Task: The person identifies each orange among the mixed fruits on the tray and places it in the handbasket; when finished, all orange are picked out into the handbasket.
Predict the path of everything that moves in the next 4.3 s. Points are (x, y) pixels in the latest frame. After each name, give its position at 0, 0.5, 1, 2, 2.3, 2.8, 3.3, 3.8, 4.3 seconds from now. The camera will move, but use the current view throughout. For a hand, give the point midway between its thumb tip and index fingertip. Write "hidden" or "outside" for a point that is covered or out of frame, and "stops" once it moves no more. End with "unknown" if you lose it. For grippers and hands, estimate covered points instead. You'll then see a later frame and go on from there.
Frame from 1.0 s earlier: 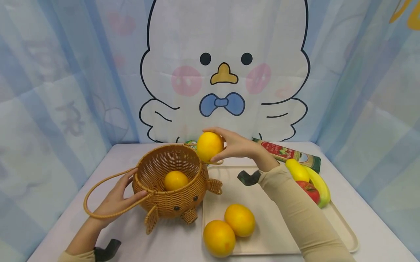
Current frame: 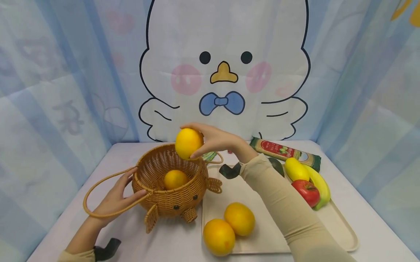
orange: (188, 143) (185, 143) (180, 143) (164, 150) (163, 150) (161, 152) (159, 153) (159, 157) (158, 160)
right hand: (187, 142) (183, 142) (178, 142) (163, 148) (162, 148) (161, 150) (159, 152) (158, 156) (159, 159)

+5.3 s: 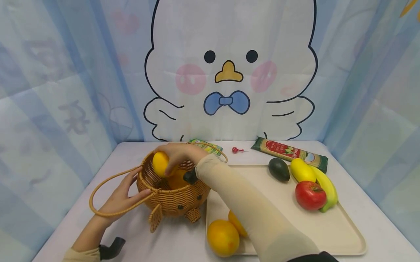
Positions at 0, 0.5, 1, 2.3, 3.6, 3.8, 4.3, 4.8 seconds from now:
orange: (161, 164) (162, 165) (158, 166) (155, 175) (164, 182) stops
right hand: (161, 163) (162, 163) (159, 165) (156, 173) (159, 168) (161, 162) (171, 150) (179, 139)

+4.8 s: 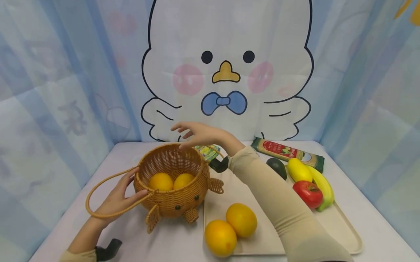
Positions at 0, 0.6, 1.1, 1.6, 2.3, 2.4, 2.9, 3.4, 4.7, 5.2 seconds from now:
right hand: (177, 139) (182, 135) (185, 134) (189, 134) (200, 133) (200, 133) (209, 136) (218, 138) (238, 162) (243, 171)

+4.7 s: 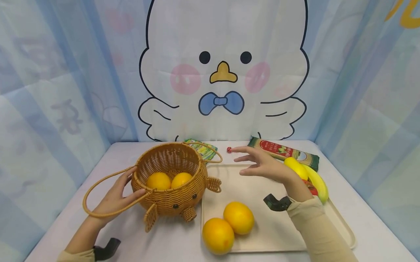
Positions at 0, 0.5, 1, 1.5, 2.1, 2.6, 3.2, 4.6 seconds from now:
orange: (239, 218) (239, 218) (239, 218) (239, 218) (239, 218) (239, 219) (240, 219) (242, 202)
right hand: (236, 161) (240, 170) (237, 182) (235, 193) (234, 197) (234, 214) (235, 217) (237, 200)

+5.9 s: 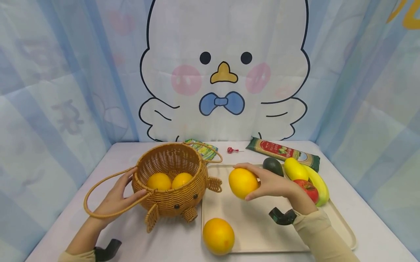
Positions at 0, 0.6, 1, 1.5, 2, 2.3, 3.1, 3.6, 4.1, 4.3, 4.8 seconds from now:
orange: (243, 183) (236, 173) (234, 168) (228, 164) (220, 162) (219, 162) (212, 161) (209, 159) (205, 159) (204, 159) (201, 159)
right hand: (239, 181) (232, 171) (230, 167) (223, 163) (217, 161) (216, 161) (209, 160) (206, 159) (201, 159) (199, 159) (197, 160)

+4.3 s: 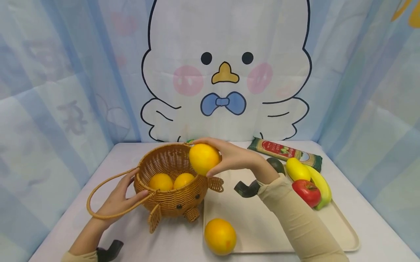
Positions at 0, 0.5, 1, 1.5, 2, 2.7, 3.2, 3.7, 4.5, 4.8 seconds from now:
orange: (205, 159) (202, 159) (199, 159) (199, 159) (198, 159) (188, 157) (187, 156) (183, 155) (178, 154) (178, 154)
right hand: (200, 159) (198, 160) (196, 158) (196, 159) (194, 158) (185, 157) (183, 155) (180, 155) (175, 153) (174, 152)

